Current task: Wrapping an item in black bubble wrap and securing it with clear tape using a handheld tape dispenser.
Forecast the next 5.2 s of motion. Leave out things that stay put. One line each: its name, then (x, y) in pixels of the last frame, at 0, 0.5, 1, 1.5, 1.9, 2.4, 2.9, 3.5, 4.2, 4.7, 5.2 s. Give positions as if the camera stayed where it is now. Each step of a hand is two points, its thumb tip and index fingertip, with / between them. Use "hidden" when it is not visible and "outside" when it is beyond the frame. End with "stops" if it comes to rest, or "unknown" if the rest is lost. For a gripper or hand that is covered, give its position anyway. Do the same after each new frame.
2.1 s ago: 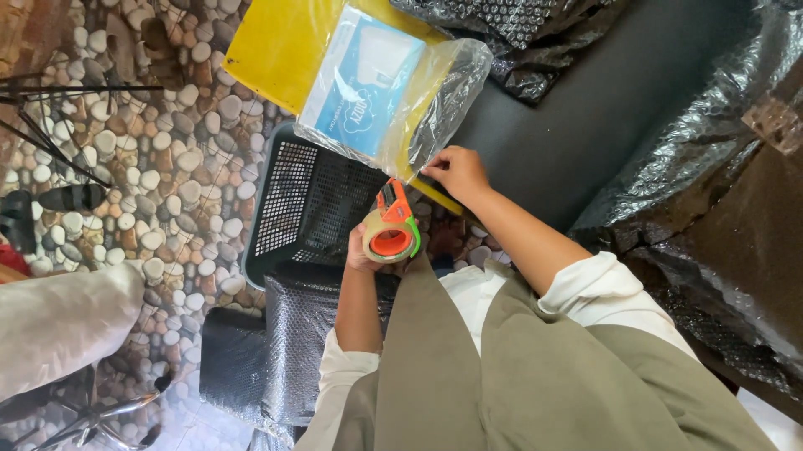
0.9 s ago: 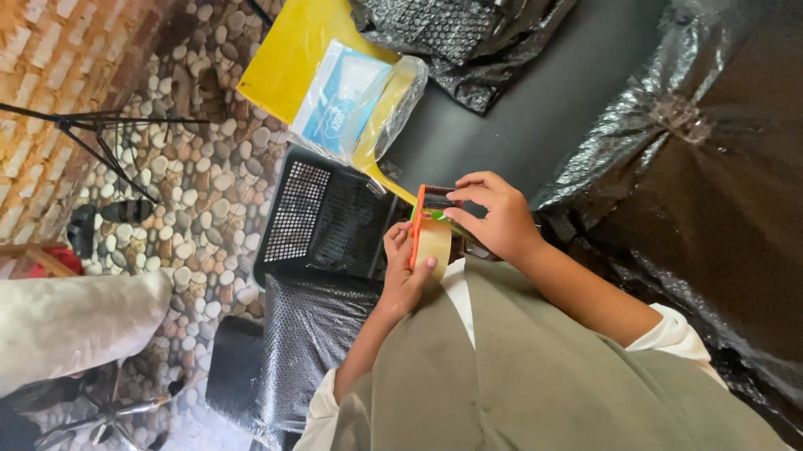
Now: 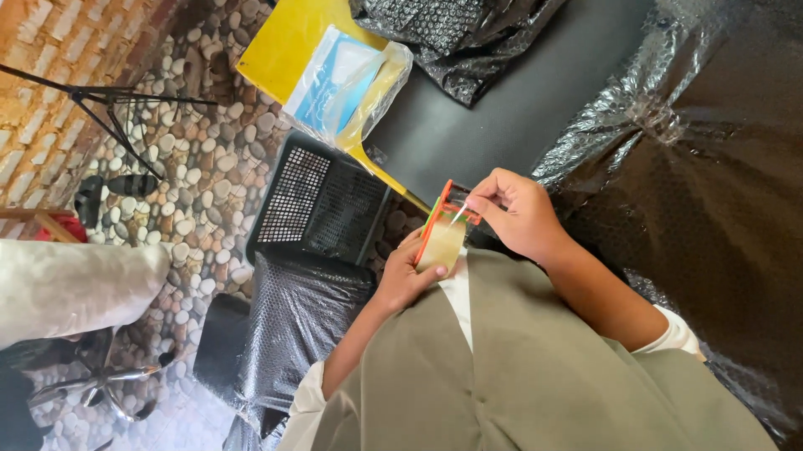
orange and green tape dispenser: (444, 233) (453, 234) (442, 235) (414, 239) (358, 247) (331, 242) (330, 228) (353, 232) (413, 262) (423, 268) (432, 277)
clear tape strip: hidden (496, 187) (481, 177) (432, 192) (400, 196) (382, 186) (388, 186) stops
left hand: (450, 271)/(444, 260) (451, 273)/(438, 267) (438, 275)/(425, 270) (406, 278)/(407, 273) (368, 292)/(368, 275) (334, 277)/(337, 268) (326, 257)/(331, 251) (347, 264)/(355, 249) (420, 289)/(415, 276) (427, 293)/(423, 291) (442, 312)/(423, 304)
right hand: (472, 198)/(477, 205) (519, 160)/(526, 167) (495, 153)/(502, 160) (433, 187)/(444, 193) (408, 191)/(419, 193) (388, 176)/(391, 175) (382, 176)/(403, 175) (374, 198)/(373, 166) (428, 231)/(433, 234) (446, 255)/(450, 253) (470, 247)/(483, 241)

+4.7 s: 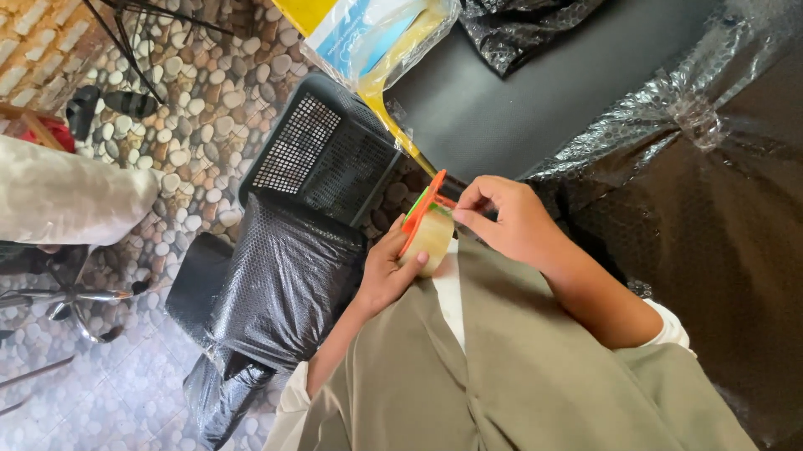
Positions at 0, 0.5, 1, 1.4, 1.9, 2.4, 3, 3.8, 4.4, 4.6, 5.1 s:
orange and green tape dispenser: (428, 228) (436, 238) (437, 242) (404, 242) (375, 242) (385, 233) (434, 223) (437, 242) (394, 251) (377, 244) (395, 253)
clear tape strip: hidden (472, 230) (485, 196) (436, 203) (417, 168) stops
clear tape strip: hidden hidden hidden hidden hidden hidden hidden (505, 189) (430, 215) (426, 200) (440, 191)
left hand: (428, 254)/(423, 252) (440, 275)/(421, 265) (429, 271)/(415, 268) (402, 285)/(389, 282) (372, 276)/(363, 282) (380, 267)/(377, 264) (431, 247)/(423, 248) (425, 269)/(409, 270) (385, 294)/(387, 291) (368, 284)/(368, 281) (381, 284)/(376, 289)
right hand: (459, 214)/(464, 213) (487, 210)/(501, 206) (493, 171)/(503, 175) (440, 206)/(446, 206) (418, 159)/(428, 157) (410, 177)/(410, 155) (465, 197)/(469, 200) (528, 174)/(530, 172) (442, 211)/(445, 216) (435, 190)/(443, 189) (434, 184)/(467, 158)

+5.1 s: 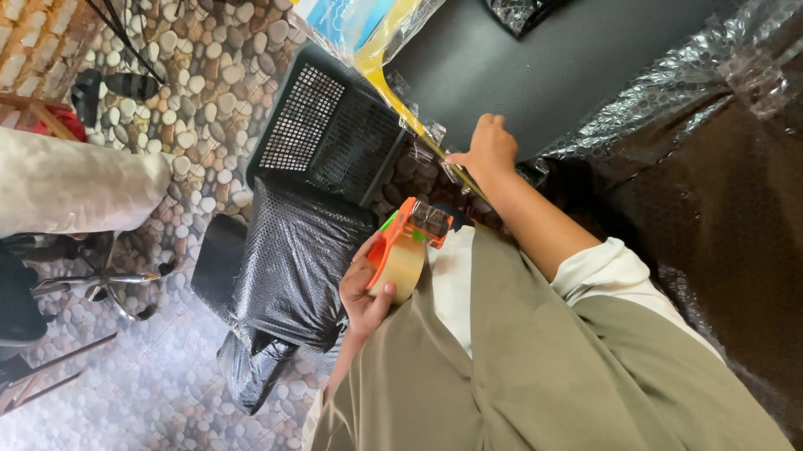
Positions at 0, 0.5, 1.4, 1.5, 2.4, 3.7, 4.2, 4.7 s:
orange and green tape dispenser: (405, 249) (413, 232) (429, 223) (431, 226) (375, 235) (422, 229) (419, 231) (416, 246)
clear tape strip: hidden hidden hidden (453, 200) (449, 206) hidden hidden (474, 190)
left hand: (392, 285)/(388, 287) (407, 268)/(404, 261) (420, 250)/(411, 251) (425, 257)/(416, 253) (403, 275)/(387, 277) (416, 267)/(406, 263) (415, 261)/(396, 268) (401, 282)/(385, 280)
right hand: (446, 164)/(482, 133) (443, 210)/(443, 177) (468, 197)/(476, 197) (471, 194)/(478, 191) (460, 192)/(466, 189) (450, 195)/(448, 181) (458, 203)/(460, 203) (503, 142)/(511, 147)

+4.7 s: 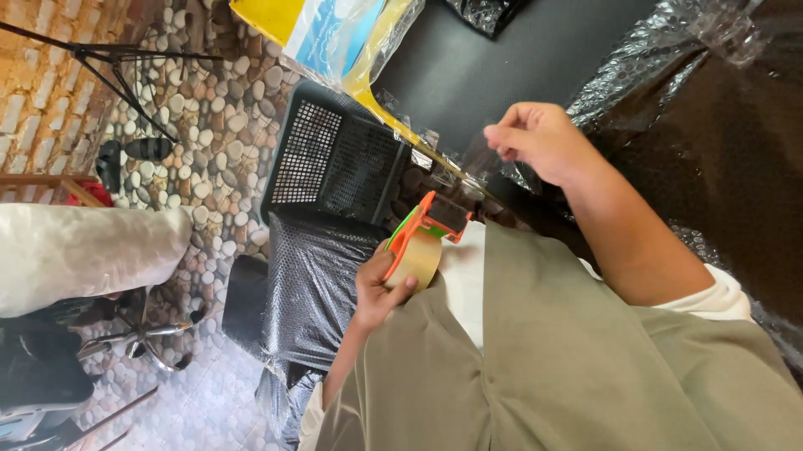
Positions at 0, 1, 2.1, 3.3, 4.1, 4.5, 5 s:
orange and green tape dispenser: (420, 242) (403, 258) (383, 186) (460, 67) stops
black bubble-wrapped package: (709, 144) (709, 144) (709, 144) outside outside outside outside
clear tape strip: (481, 157) (438, 216) (491, 206) hidden hidden hidden hidden
left hand: (412, 280)/(398, 283) (395, 301)/(378, 297) (367, 216)/(355, 209) (561, 173)/(569, 159) (540, 165)/(527, 150) (626, 245)/(651, 226) (616, 248)/(655, 215)
right hand: (488, 132)/(497, 136) (434, 216)/(440, 218) (501, 215)/(508, 214) (682, 278)/(702, 255) (697, 265)/(703, 253) (691, 271)/(706, 250) (644, 293)/(680, 260)

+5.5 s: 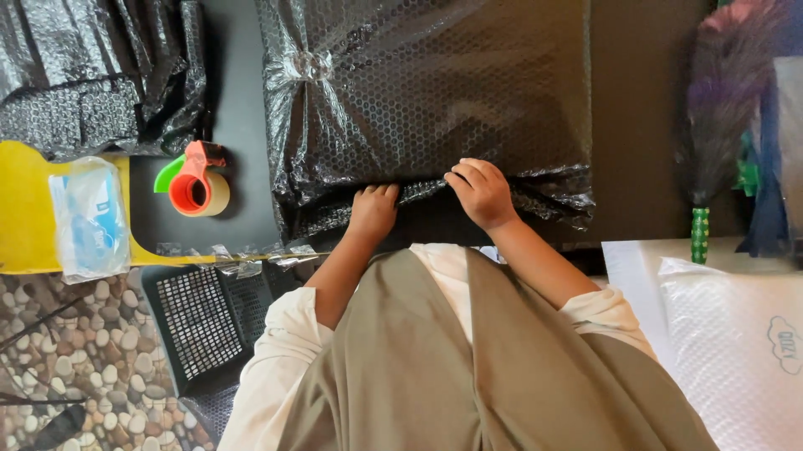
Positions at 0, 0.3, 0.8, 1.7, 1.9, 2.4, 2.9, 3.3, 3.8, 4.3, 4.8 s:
black bubble-wrapped package: (429, 110) (431, 103) (434, 105) (391, 114) (379, 119) (372, 118) (380, 122) (411, 120) (414, 118) (428, 110) (429, 106)
clear tape strip: (168, 249) (168, 249) (168, 249) (168, 249) (168, 249) (156, 261) (161, 272) (178, 284) (412, 178) (424, 162) (418, 163)
left hand: (395, 210)/(394, 189) (397, 185)/(396, 178) (418, 164)/(415, 159) (197, 234)/(194, 227) (148, 263)/(133, 258) (161, 262)/(164, 263) (166, 275)/(165, 279) (165, 295)/(166, 292) (396, 203)/(396, 183) (415, 182)/(418, 166) (416, 179)/(407, 160)
right hand: (447, 173)/(447, 173) (454, 167)/(453, 164) (461, 165)/(461, 155) (414, 177)/(413, 150) (409, 177)/(411, 153) (403, 178)/(407, 155) (408, 176)/(414, 153) (427, 176)/(419, 151) (429, 179)/(426, 153) (430, 167)/(433, 162) (426, 161)/(431, 157)

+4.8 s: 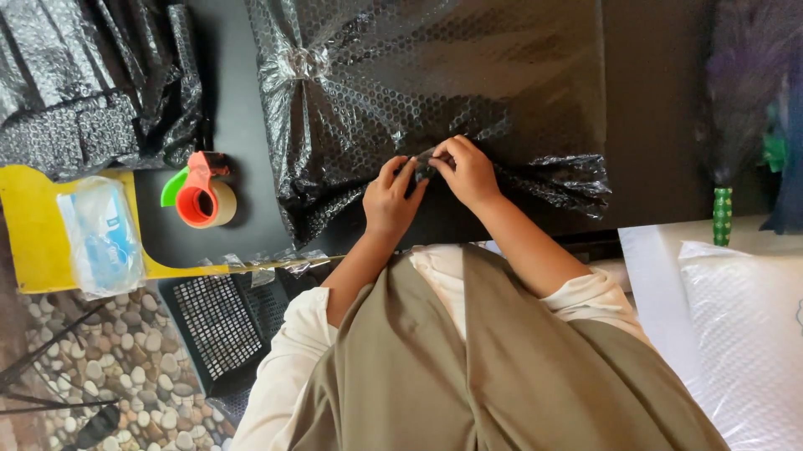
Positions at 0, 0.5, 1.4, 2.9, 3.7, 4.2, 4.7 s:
black bubble-wrapped package: (433, 104) (432, 96) (427, 94) (410, 91) (399, 114) (368, 128) (364, 138)
left hand: (423, 179)/(413, 161) (426, 169)/(430, 149) (291, 219)/(266, 211) (293, 177)/(285, 174) (176, 259)/(172, 248) (203, 270)/(201, 262) (206, 283)/(201, 284)
right hand: (432, 160)/(437, 155) (437, 156)/(442, 139) (353, 221)/(335, 207) (297, 186)/(297, 180) (309, 197)/(282, 171) (294, 203)/(275, 175) (298, 200)/(279, 176)

